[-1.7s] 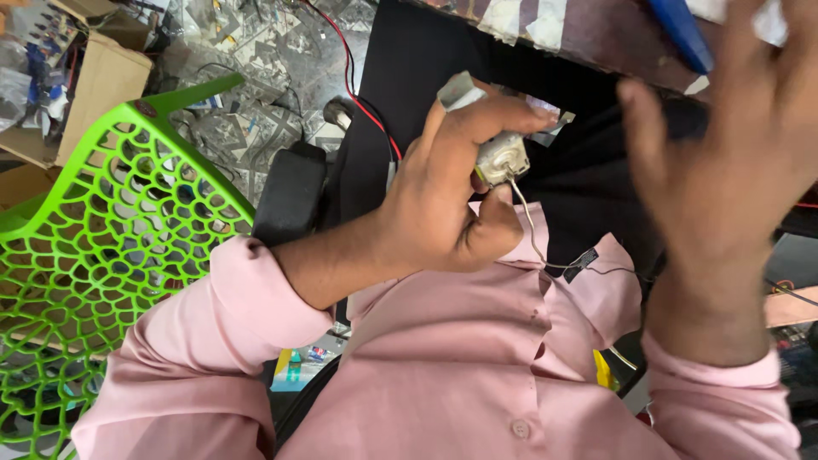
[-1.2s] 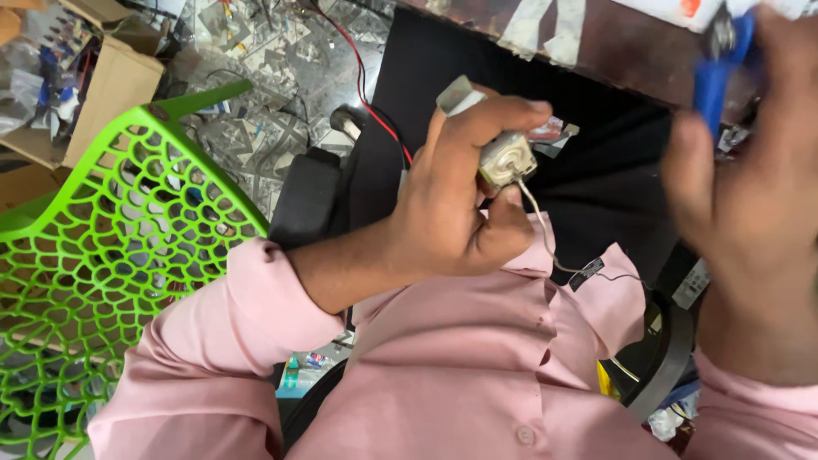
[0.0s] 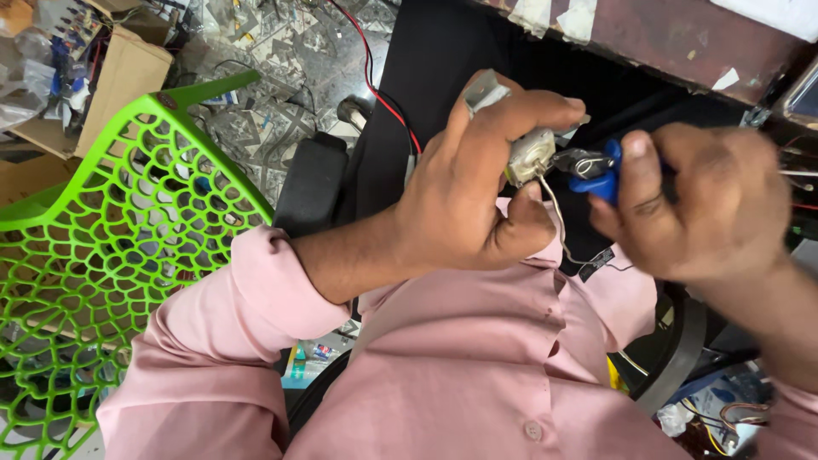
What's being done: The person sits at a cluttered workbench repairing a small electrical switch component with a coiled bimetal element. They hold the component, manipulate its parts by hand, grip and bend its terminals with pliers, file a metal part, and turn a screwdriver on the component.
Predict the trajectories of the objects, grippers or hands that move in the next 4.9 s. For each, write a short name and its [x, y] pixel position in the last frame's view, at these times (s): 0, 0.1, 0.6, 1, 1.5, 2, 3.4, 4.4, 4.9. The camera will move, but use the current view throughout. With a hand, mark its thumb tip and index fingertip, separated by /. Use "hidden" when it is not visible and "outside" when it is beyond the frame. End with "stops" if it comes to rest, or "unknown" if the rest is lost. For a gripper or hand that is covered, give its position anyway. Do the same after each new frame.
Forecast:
small metal switch component with yellow band: [528, 155] [534, 156] [570, 107] [591, 89] [577, 123] [562, 153] [548, 205] [583, 197] [615, 172]
blue-handled pliers: [603, 170] [613, 168] [682, 137] [677, 206] [663, 217] [644, 260] [614, 259] [785, 232] hidden
left hand: [541, 183]/[555, 113] [551, 187]/[557, 115] [568, 157]/[584, 61] [621, 133]/[613, 48] [588, 181]/[600, 105] [577, 186]/[584, 133] [578, 230]/[590, 210] [581, 215]/[570, 196] [603, 172]/[593, 149]
right hand: [594, 188]/[630, 129] [615, 186]/[638, 132] [660, 176]/[721, 93] [659, 229]/[711, 155] [650, 237]/[681, 171] [593, 288]/[655, 226] [597, 282]/[634, 239] [704, 256]/[781, 189] unknown

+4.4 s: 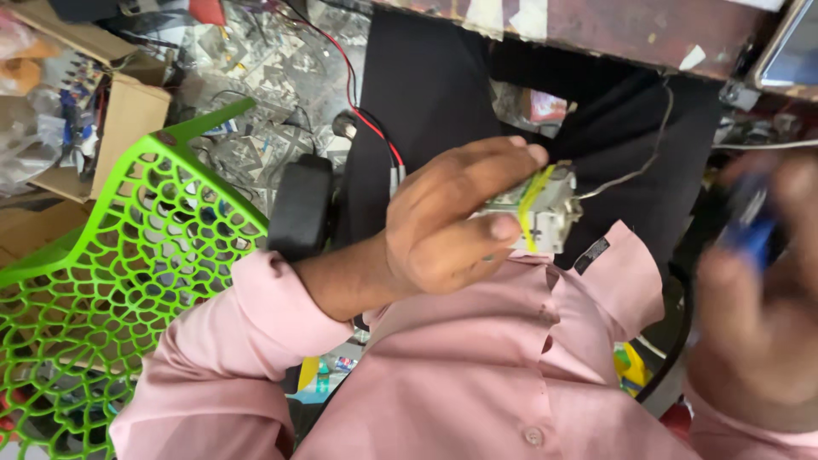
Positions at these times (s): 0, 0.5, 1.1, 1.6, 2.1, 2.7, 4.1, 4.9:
small metal switch component with yellow band: [534, 208] [569, 176] [527, 104] [653, 27] outside [686, 2] [617, 38] [657, 107]
blue-handled pliers: [750, 227] hidden hidden outside outside hidden hidden hidden
left hand: [538, 224]/[515, 211] [560, 175]/[538, 157] [550, 139]/[518, 59] [616, 93]/[600, 56] [630, 62]/[629, 23] [627, 51]/[617, 47] [549, 20]/[572, 41] [591, 84]/[573, 98]

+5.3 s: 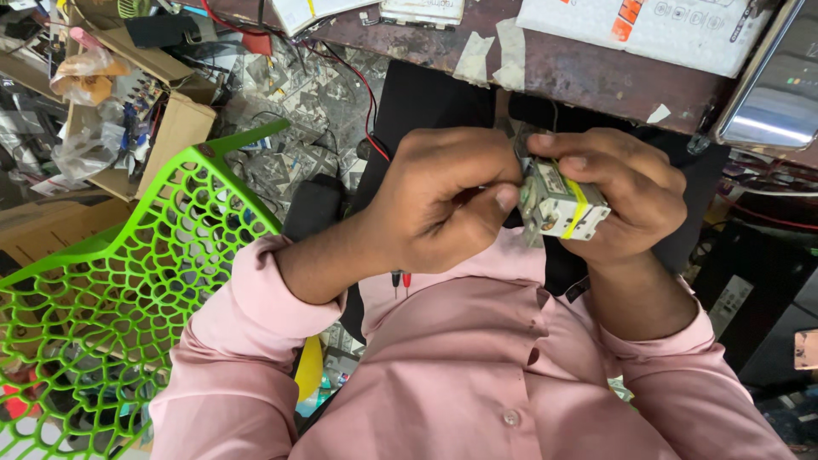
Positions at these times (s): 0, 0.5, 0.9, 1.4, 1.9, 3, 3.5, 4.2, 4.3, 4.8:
small metal switch component with yellow band: [564, 203] [562, 208] [562, 199] [568, 202] [577, 209] [578, 204] [574, 207] [577, 213] [579, 211] [568, 204]
left hand: [505, 191]/[494, 194] [492, 203]/[481, 203] [485, 224]/[476, 218] [493, 214]/[499, 197] [509, 210]/[496, 238] [502, 211]/[482, 230] [497, 216]/[472, 229] [516, 228]/[514, 205] [513, 235]/[508, 199] [478, 199]/[483, 164]
right hand: [522, 193]/[564, 158] [520, 195]/[560, 161] [520, 196]/[556, 149] [529, 195]/[561, 147] [548, 191]/[573, 148] [543, 200]/[576, 153] [552, 197]/[570, 152] [551, 193]/[566, 158] [542, 195]/[565, 155] [537, 195]/[557, 157]

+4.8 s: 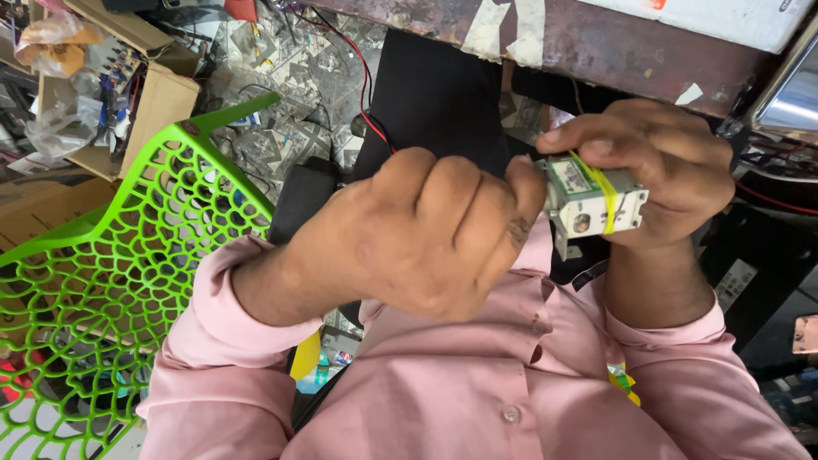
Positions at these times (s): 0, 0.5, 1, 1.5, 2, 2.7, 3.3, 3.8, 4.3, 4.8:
small metal switch component with yellow band: [594, 197] [568, 193] [574, 205] [563, 200] [563, 202] [564, 252] [558, 267] [569, 237] [600, 210] [593, 191]
left hand: [495, 191]/[505, 154] [508, 193]/[498, 241] [507, 230]/[487, 246] [485, 190]/[489, 178] [474, 176]/[492, 163] [494, 221]/[494, 222] [522, 267]/[498, 252] [508, 221]/[482, 267] [546, 212]/[525, 217] [554, 253]/[531, 158]
right hand: [557, 185]/[581, 143] [530, 178]/[562, 135] [547, 188]/[560, 148] [527, 187]/[551, 147] [535, 185]/[555, 150] [554, 220]/[542, 193] [534, 242]/[551, 210] [578, 208]/[574, 181] [556, 197]/[593, 147] [547, 190]/[595, 124]

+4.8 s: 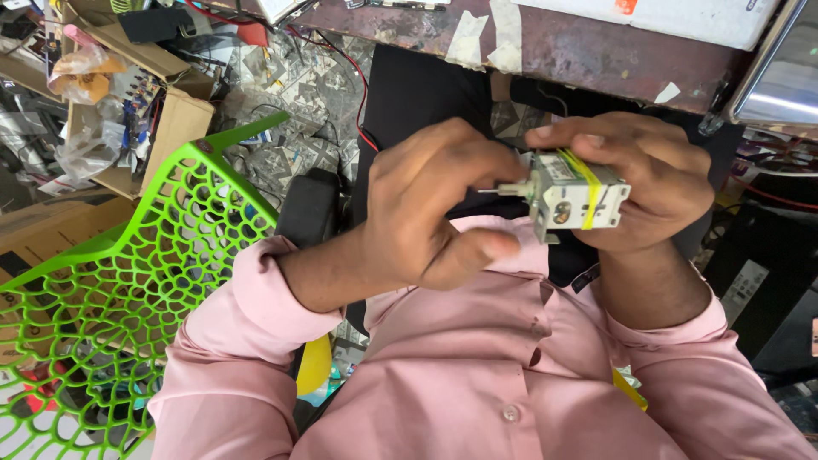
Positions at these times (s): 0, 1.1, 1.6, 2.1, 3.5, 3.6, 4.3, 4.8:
small metal switch component with yellow band: [576, 192] [497, 82] [545, 94] [536, 112] [505, 138] [509, 133] [506, 141] [511, 147]
left hand: [532, 249]/[511, 161] [464, 85]/[478, 49] [542, 171]/[521, 59] [541, 177]/[518, 76] [534, 170]/[458, 113] [535, 169]/[467, 104] [518, 171]/[510, 105] [529, 191]/[505, 89]
right hand: [534, 192]/[575, 128] [508, 123]/[521, 91] [559, 131]/[549, 101] [552, 146]/[546, 85] [483, 155]/[524, 81] [484, 145]/[532, 80] [496, 159]/[521, 93] [494, 183]/[528, 94]

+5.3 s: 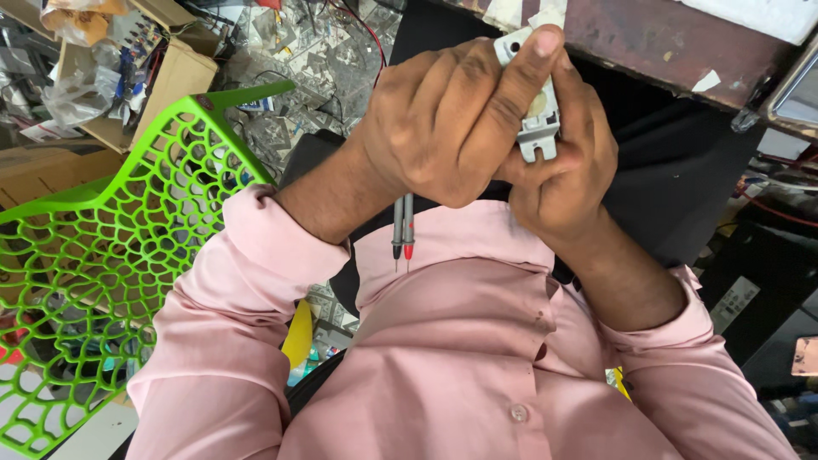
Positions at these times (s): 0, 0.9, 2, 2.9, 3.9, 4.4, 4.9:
small metal switch component with yellow band: [533, 96] outside [543, 194] [549, 183] [617, 153] [584, 103] [605, 139]
left hand: [564, 156]/[541, 23] [110, 55]/outside [470, 217]/[556, 154] [521, 209]/[559, 148] [624, 137]/[617, 129] [612, 129]/[604, 91] [599, 190]/[628, 123]
right hand: [508, 143]/[561, 56] [488, 125]/outside [529, 233]/[616, 185] [593, 203]/[619, 180] [693, 209]/[680, 166] [772, 131]/[805, 103] unknown

